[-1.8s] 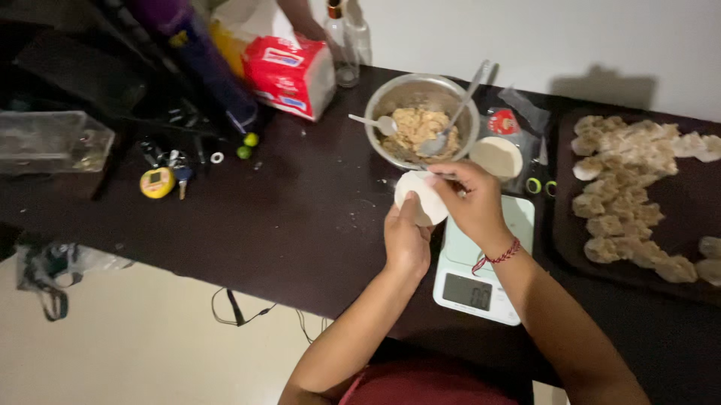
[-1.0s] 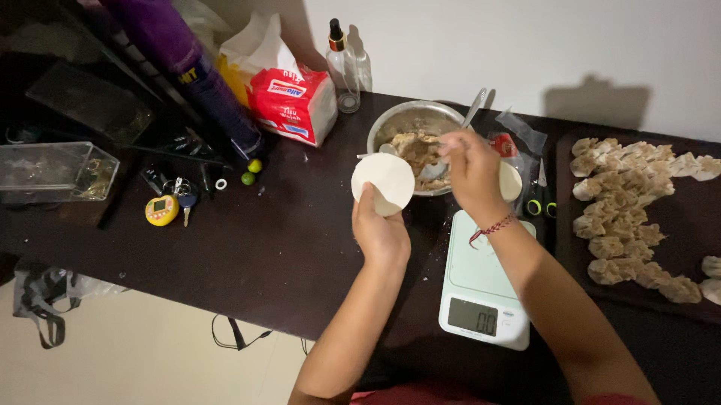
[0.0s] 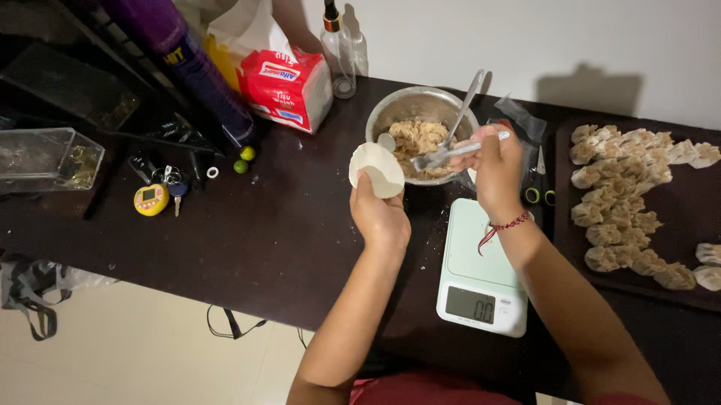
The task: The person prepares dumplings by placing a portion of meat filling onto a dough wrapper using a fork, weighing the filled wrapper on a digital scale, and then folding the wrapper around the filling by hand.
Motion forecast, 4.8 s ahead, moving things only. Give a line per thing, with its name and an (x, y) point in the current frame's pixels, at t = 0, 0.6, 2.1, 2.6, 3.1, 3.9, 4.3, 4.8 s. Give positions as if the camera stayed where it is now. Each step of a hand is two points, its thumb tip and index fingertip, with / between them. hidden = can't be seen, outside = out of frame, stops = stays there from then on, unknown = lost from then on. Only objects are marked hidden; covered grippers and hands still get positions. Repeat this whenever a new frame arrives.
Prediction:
round dumpling wrapper: (376, 170) (373, 183) (427, 172) (379, 135) stops
metal fork: (460, 151) (459, 150) (526, 158) (464, 128) (453, 119) (449, 140) (441, 138) (478, 136)
left hand: (359, 172)/(362, 167) (354, 189)/(357, 176) (396, 167)/(404, 157) (343, 134)/(361, 126) (347, 142)/(364, 130) stops
right hand: (493, 129)/(478, 138) (498, 144)/(493, 141) (597, 137)/(574, 145) (496, 119)/(482, 122) (463, 105)/(453, 113) (472, 115)/(459, 133) (455, 117)/(445, 130) (535, 114)/(523, 121)

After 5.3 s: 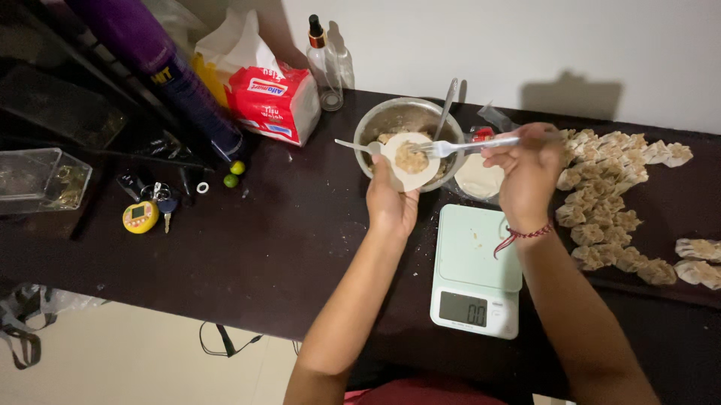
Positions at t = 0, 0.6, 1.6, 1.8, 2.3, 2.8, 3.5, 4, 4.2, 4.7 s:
round dumpling wrapper: (410, 161) (435, 170) (488, 263) (487, 264) (487, 264) (487, 264) (489, 261) (490, 253) stops
metal fork: (482, 144) (515, 176) (559, 248) (560, 250) (558, 258) (567, 270) (560, 280) (549, 275) (557, 263) (545, 250)
left hand: (376, 158)/(392, 148) (399, 163)/(417, 151) (500, 243)/(495, 225) (473, 225)/(481, 211) (465, 220)/(472, 219) (459, 228)/(445, 245) (473, 248)/(471, 234) (467, 243)/(464, 229) (464, 238)/(461, 226) (468, 232)/(468, 224)
right hand: (534, 125)/(521, 135) (589, 170)/(581, 170) (634, 253)/(615, 257) (643, 256)/(621, 260) (644, 259)/(614, 264) (660, 278)/(619, 277) (647, 297)/(601, 287) (624, 289)/(580, 284) (632, 262)/(594, 268) (610, 246)/(594, 251)

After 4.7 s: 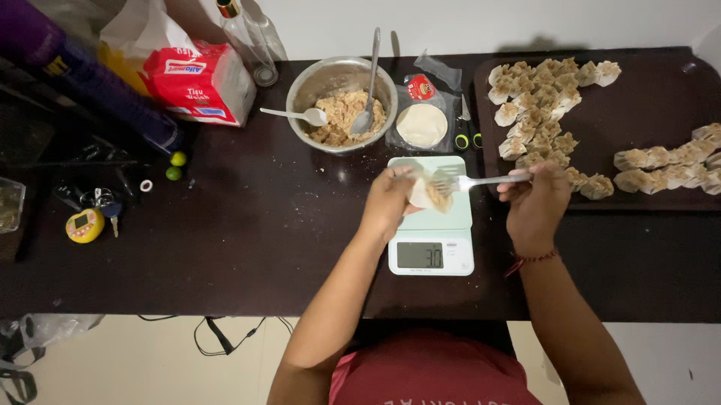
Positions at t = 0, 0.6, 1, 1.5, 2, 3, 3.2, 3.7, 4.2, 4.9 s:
round dumpling wrapper: (430, 190) (425, 180) (426, 179) (433, 180) (438, 178) (441, 184) (441, 186) (438, 186) (431, 187) (420, 195)
metal fork: (488, 181) (489, 185) (491, 180) (497, 176) (491, 177) (503, 168) (506, 167) (514, 166) (509, 172) (509, 179)
left hand: (413, 177)/(414, 171) (406, 172)/(414, 172) (410, 170)/(418, 166) (413, 165)/(424, 162) (441, 200)/(440, 175) (443, 206)/(442, 186) (445, 207)/(442, 185) (441, 210)/(439, 184) (423, 179)/(423, 199) (386, 161)/(388, 148)
right hand: (544, 165)/(531, 173) (555, 170)/(530, 184) (547, 167)/(530, 181) (548, 167)/(535, 180) (548, 167)/(532, 179) (566, 166)/(545, 175) (570, 165)/(547, 174) (575, 160)/(558, 172) (577, 167)/(557, 173) (580, 177)/(554, 178)

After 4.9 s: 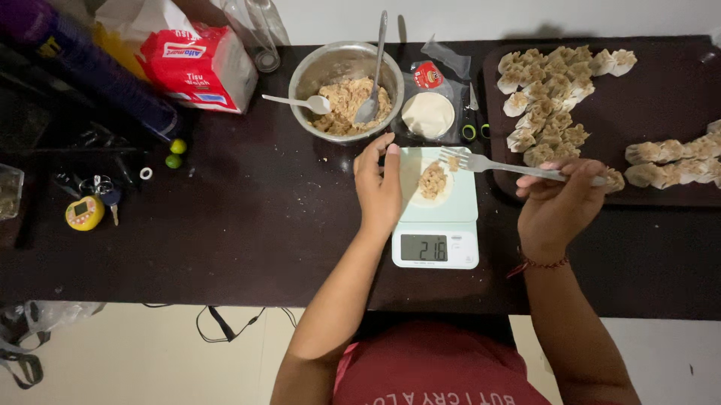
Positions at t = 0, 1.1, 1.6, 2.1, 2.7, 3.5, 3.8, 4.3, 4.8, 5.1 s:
metal fork: (518, 170) (512, 176) (487, 183) (468, 195) (474, 184) (485, 171) (496, 173) (500, 170) (502, 170) (506, 168)
left hand: (391, 150)/(394, 136) (396, 169)/(396, 167) (399, 175)/(395, 172) (400, 177)/(397, 174) (401, 178)/(397, 175) (402, 177)/(398, 175) (401, 178)/(397, 176) (397, 166)/(392, 168) stops
right hand: (594, 168)/(566, 169) (585, 171)/(558, 176) (546, 182)/(510, 188) (496, 194)/(484, 202) (518, 180)/(495, 187) (532, 158)/(517, 166) (566, 161)/(541, 168) (578, 173)/(549, 173) (578, 170)/(553, 171) (578, 166)/(552, 168)

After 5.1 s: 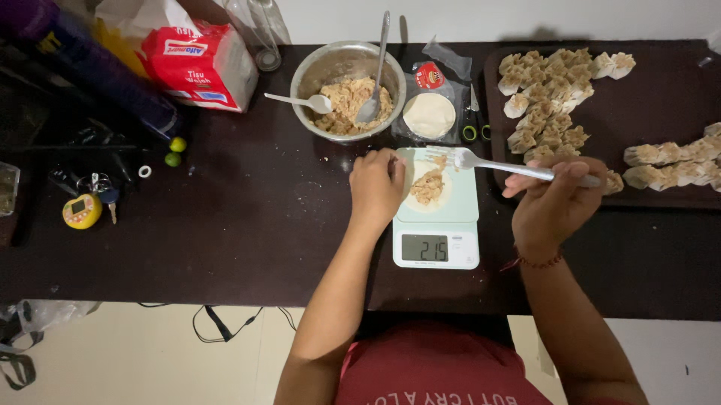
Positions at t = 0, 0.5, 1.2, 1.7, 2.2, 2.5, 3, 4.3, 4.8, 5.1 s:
round dumpling wrapper: (426, 187) (426, 187) (426, 187) (426, 187) (426, 187) (426, 187) (426, 187) (428, 133) (428, 120) (428, 124)
metal fork: (509, 168) (427, 108) (384, 88) (384, 88) (396, 87) (468, 154) (479, 194) (472, 147) stops
left hand: (398, 163)/(398, 166) (354, 142)/(355, 146) (357, 142)/(351, 134) (357, 140)/(350, 131) (370, 150)/(367, 145) (391, 162)/(393, 150) (412, 167)/(408, 154) (399, 125)/(411, 120) (399, 115)/(409, 109) (395, 119)/(408, 114)
right hand: (582, 166)/(555, 168) (469, 94)/(457, 108) (385, 58)/(401, 91) (380, 67)/(393, 86) (409, 73)/(416, 96) (527, 142)/(508, 155) (504, 193)/(499, 201) (501, 174)/(485, 174) (479, 151)/(472, 168) (504, 149)/(488, 162)

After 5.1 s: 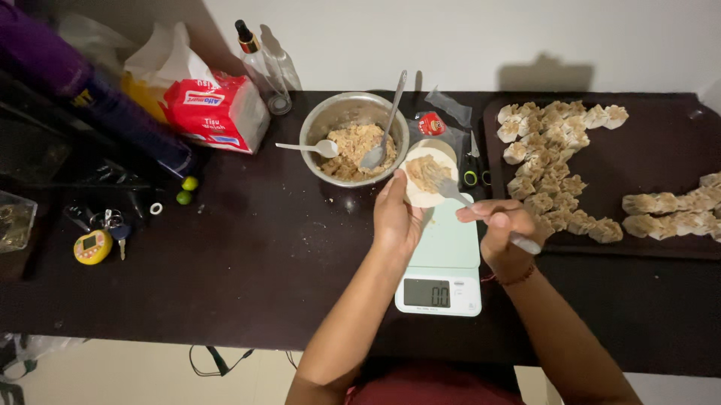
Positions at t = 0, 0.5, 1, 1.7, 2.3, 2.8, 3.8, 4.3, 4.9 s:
round dumpling wrapper: (429, 177) (429, 181) (419, 177) (439, 201) (438, 197) (421, 179) (427, 191) (423, 180) (426, 176)
metal fork: (473, 206) (492, 199) (501, 199) (520, 199) (524, 198) (513, 209) (471, 217) (477, 215) (475, 211)
left hand: (398, 171)/(411, 166) (400, 171)/(417, 168) (389, 171)/(409, 165) (418, 181)/(435, 183) (413, 178)/(434, 176) (391, 177)/(407, 166) (399, 180)/(414, 174) (393, 177)/(407, 165) (394, 178)/(404, 165)
right hand: (503, 212)/(487, 221) (522, 198)/(513, 206) (519, 185)/(516, 200) (575, 183)/(541, 195) (587, 188)/(538, 199) (552, 232)/(525, 210) (516, 240)/(477, 229) (496, 247)/(494, 237) (496, 240)/(486, 227)

